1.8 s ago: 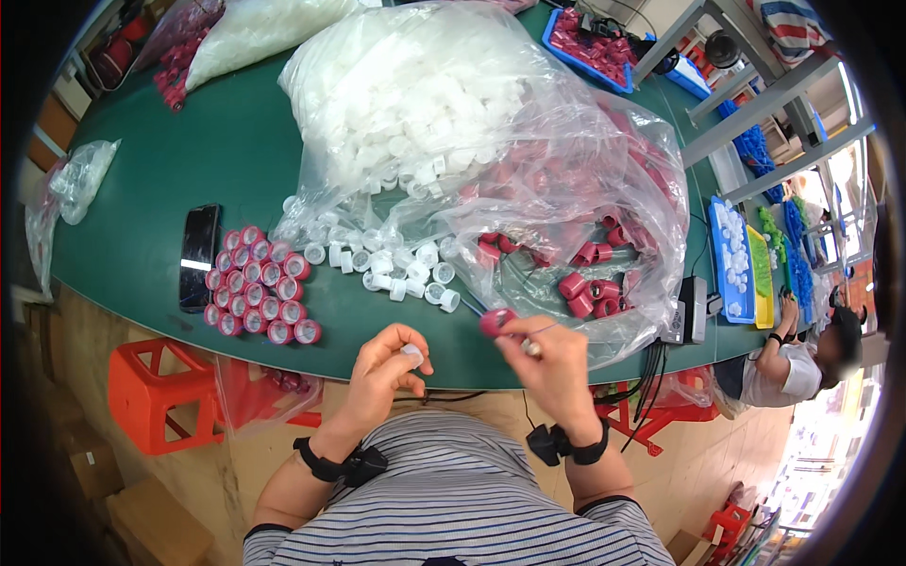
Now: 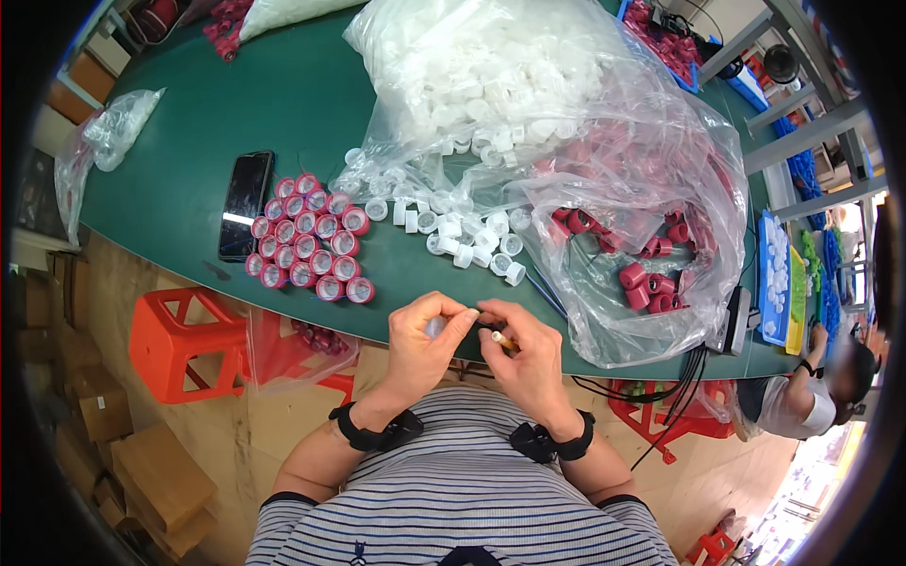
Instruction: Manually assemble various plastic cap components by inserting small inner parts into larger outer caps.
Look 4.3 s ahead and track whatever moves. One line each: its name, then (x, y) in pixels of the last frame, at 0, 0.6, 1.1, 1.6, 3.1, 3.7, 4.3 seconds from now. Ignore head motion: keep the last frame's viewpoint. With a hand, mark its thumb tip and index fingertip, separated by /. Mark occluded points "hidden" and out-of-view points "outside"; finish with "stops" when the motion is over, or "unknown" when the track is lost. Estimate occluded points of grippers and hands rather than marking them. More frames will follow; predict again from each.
translucent white plastic insert: (435, 327) (450, 311) (465, 312) (459, 308) (468, 327) stops
thin wooden stick tool: (504, 341) (509, 327) (510, 326) (514, 324) (505, 321) (501, 322) (508, 333)
left hand: (470, 312)/(465, 316) (453, 307)/(466, 288) (470, 327)/(469, 286) (466, 312)/(471, 289) (455, 321)/(467, 311) (458, 321)/(469, 306) (461, 327)/(466, 303)
right hand: (485, 337)/(483, 311) (486, 320)/(487, 315) (488, 320)/(492, 316) (496, 322)/(498, 316) (484, 324)/(490, 320) (479, 324)/(486, 319) (486, 328)/(490, 315)

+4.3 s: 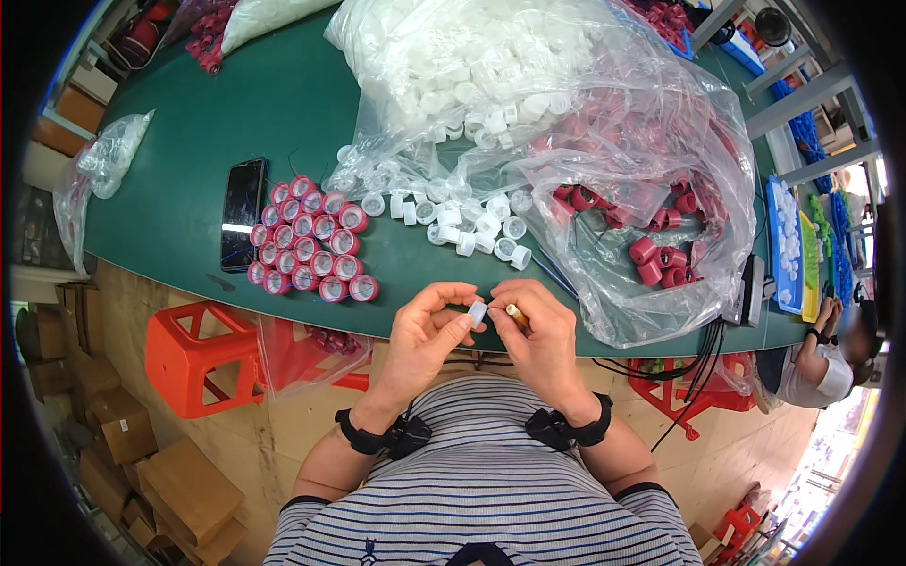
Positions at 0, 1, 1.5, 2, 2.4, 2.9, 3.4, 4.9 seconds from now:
dark red outer cap: hidden (494, 295) hidden hidden hidden hidden (478, 308) (492, 294)
thin wooden stick tool: (518, 318) (524, 314) (506, 311) (505, 308) (502, 306) (497, 308) (498, 312) (520, 305)
right hand: (494, 315)/(497, 301) (502, 311)/(497, 296) (489, 308)/(485, 293) (489, 305)/(489, 297) (485, 306)/(491, 300) (482, 310)/(488, 306) (483, 312)/(488, 302) (498, 314)/(490, 278)

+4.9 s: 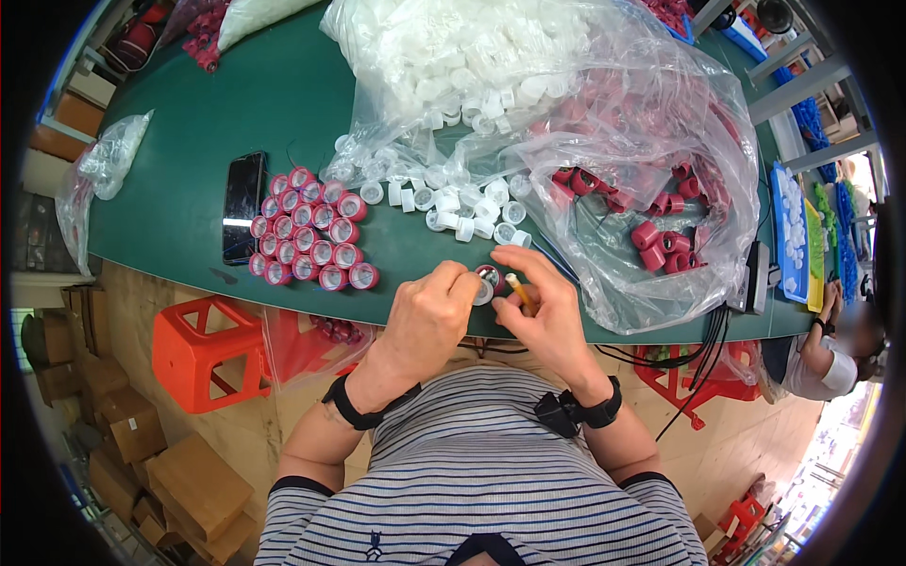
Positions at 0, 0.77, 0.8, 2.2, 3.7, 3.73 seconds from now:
translucent white plastic insert: (481, 291) (493, 308) (491, 305) (502, 311) (493, 309) (493, 310)
dark red outer cap: (493, 280) (494, 310) stops
thin wooden stick tool: (521, 291) (510, 302) (510, 302) (530, 308) (558, 322) (551, 323)
left hand: (471, 290)/(473, 285) (468, 304)/(474, 279) (467, 311)/(476, 276) (500, 319)/(482, 252) (491, 324)/(488, 313) (491, 324)/(488, 312)
right hand: (499, 301)/(491, 265) (484, 318)/(496, 294) (485, 320)/(497, 296) (503, 324)/(498, 298) (658, 286)/(576, 318) (646, 287)/(563, 330)

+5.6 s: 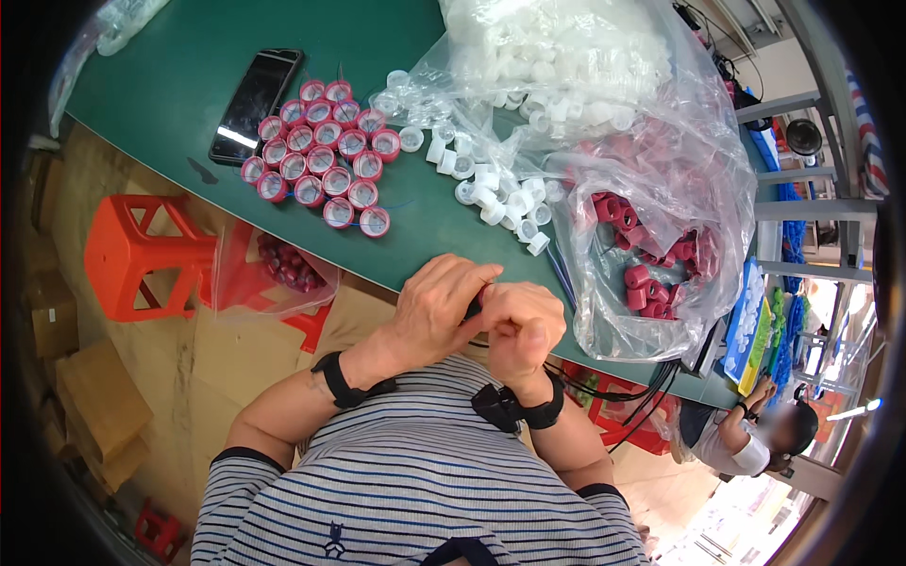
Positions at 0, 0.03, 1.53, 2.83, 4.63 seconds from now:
left hand: (488, 311)/(496, 270) (488, 310)/(495, 269) (490, 317)/(493, 289) (501, 320)/(500, 294) (498, 307)/(491, 278)
right hand: (563, 320)/(498, 322) (566, 317)/(498, 321) (582, 309)/(511, 327) (574, 338)/(507, 336) (640, 350)/(560, 368)

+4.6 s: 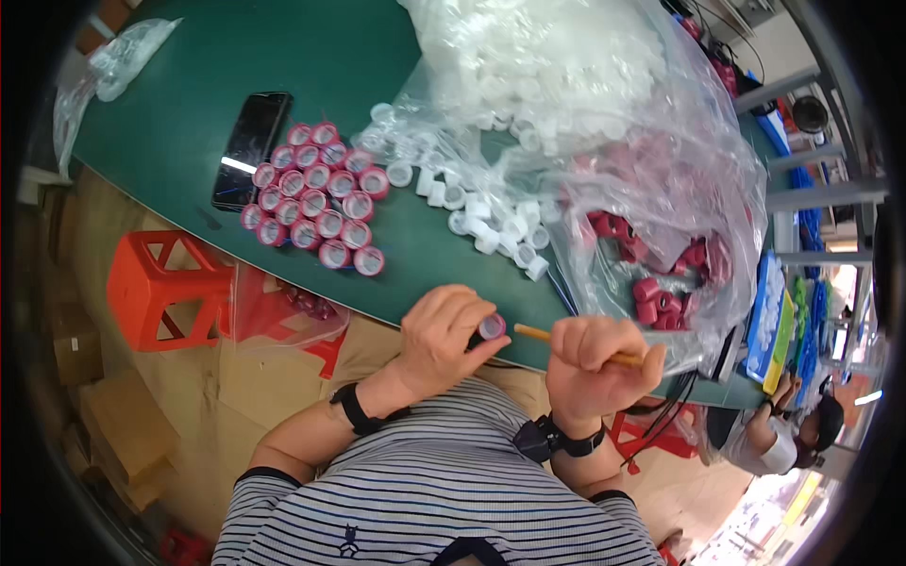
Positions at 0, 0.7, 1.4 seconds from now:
thin wooden stick tool: (580, 347) (540, 346) (578, 358)
left hand: (500, 337)/(489, 310) (495, 341)/(489, 316) (413, 250)/(401, 213)
right hand: (638, 378)/(558, 398) (589, 340)/(521, 355) (657, 371)/(567, 366)

